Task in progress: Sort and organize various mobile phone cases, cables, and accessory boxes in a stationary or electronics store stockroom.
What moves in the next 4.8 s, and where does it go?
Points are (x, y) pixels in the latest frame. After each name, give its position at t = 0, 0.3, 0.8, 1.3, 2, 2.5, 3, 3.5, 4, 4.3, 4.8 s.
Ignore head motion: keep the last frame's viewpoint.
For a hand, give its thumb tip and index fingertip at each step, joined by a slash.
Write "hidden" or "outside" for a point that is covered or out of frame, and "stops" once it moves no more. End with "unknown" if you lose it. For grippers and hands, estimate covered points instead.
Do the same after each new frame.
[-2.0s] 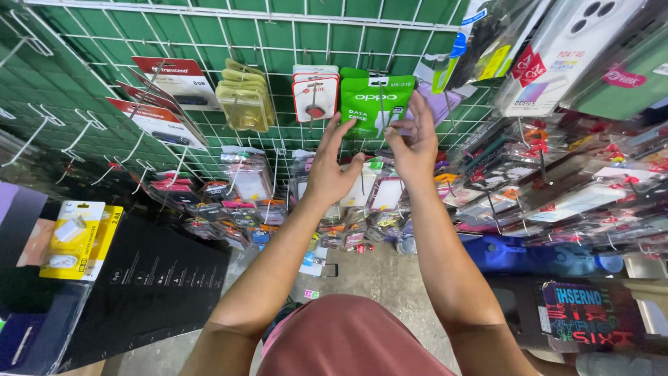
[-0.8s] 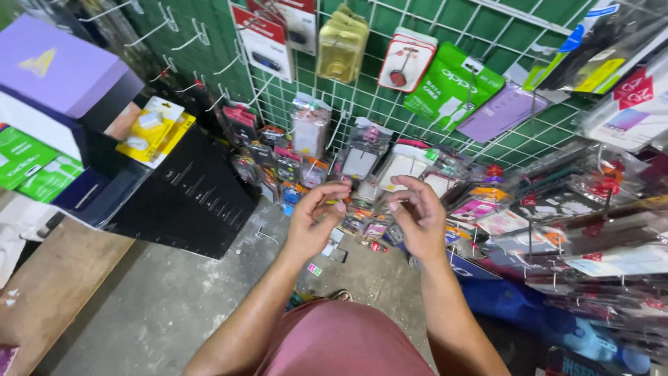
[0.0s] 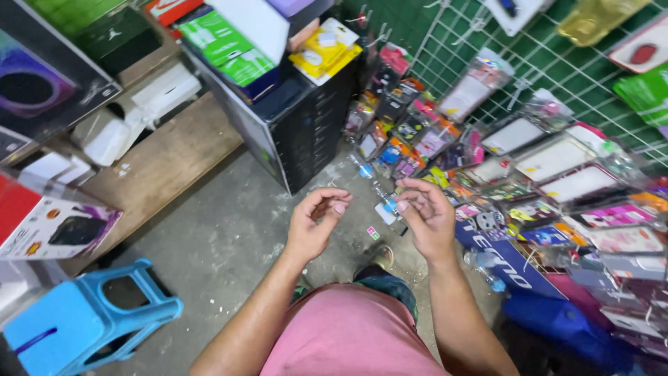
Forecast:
green OPPO data cable packet: (223, 46) (223, 46) (223, 46) (223, 46) (223, 46) (223, 46) (256, 26) (249, 8) outside (237, 7) (235, 4)
left hand: (340, 208)/(344, 195) (292, 203)/(295, 192) (253, 117)/(254, 107) (254, 65)/(256, 55) (243, 21)/(245, 10) (239, 33)/(242, 26) (240, 40)/(246, 36) (240, 27)/(246, 8) outside (221, 9)/(227, 9) (218, 3)/(226, 3)
right hand: (400, 206)/(406, 182) (345, 194)/(345, 172) (304, 113)/(301, 96) (284, 64)/(280, 49) (252, 40)/(257, 22) (254, 51)/(261, 31) (250, 67)/(268, 33) (254, 36)/(253, 29) (274, 51)/(291, 35) (271, 62)/(299, 38) (268, 62)/(299, 36)

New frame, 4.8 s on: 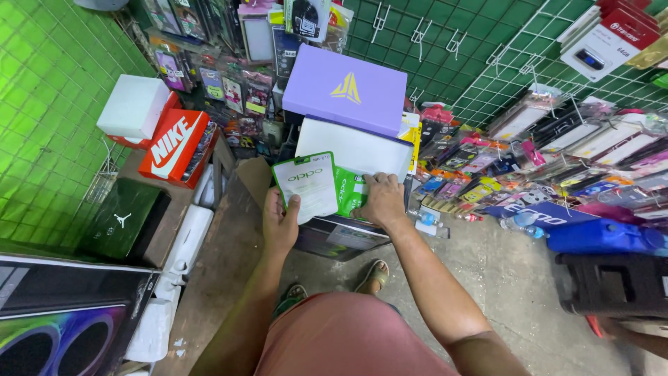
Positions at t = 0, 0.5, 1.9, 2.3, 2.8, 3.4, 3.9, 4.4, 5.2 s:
green OPPO data cable packet: (307, 187) (303, 191) (397, 242) (459, 268) (526, 290) (572, 237) (588, 186) (596, 166) (632, 158)
green OPPO data cable packet: (352, 193) (358, 190) (429, 244) (502, 278) (573, 312) (628, 278) outside outside outside
left hand: (295, 198)/(295, 190) (291, 203)/(290, 198) (383, 232)/(414, 231) (473, 291)/(473, 269) (539, 312)/(539, 300) (571, 251)/(567, 249) (583, 193)/(583, 192) (591, 173)/(592, 168) (631, 168)/(625, 164)
right hand: (354, 216)/(367, 175) (361, 207)/(377, 182) (429, 251)/(425, 230) (509, 288)/(507, 271) (575, 327)/(576, 310) (627, 292)/(631, 283) outside outside outside

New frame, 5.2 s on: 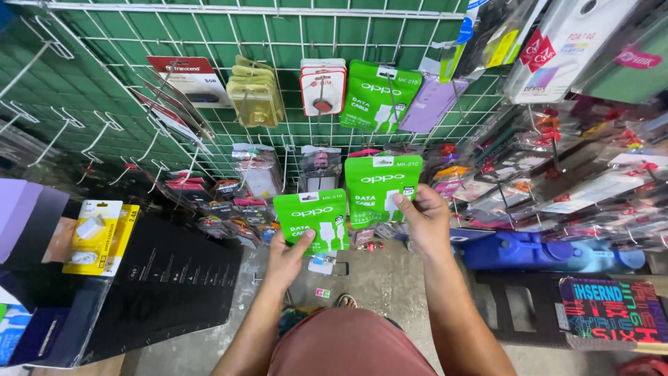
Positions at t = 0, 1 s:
green OPPO data cable packet: (381, 189) (386, 162)
right hand: (396, 197)/(397, 190) (402, 172)/(403, 165)

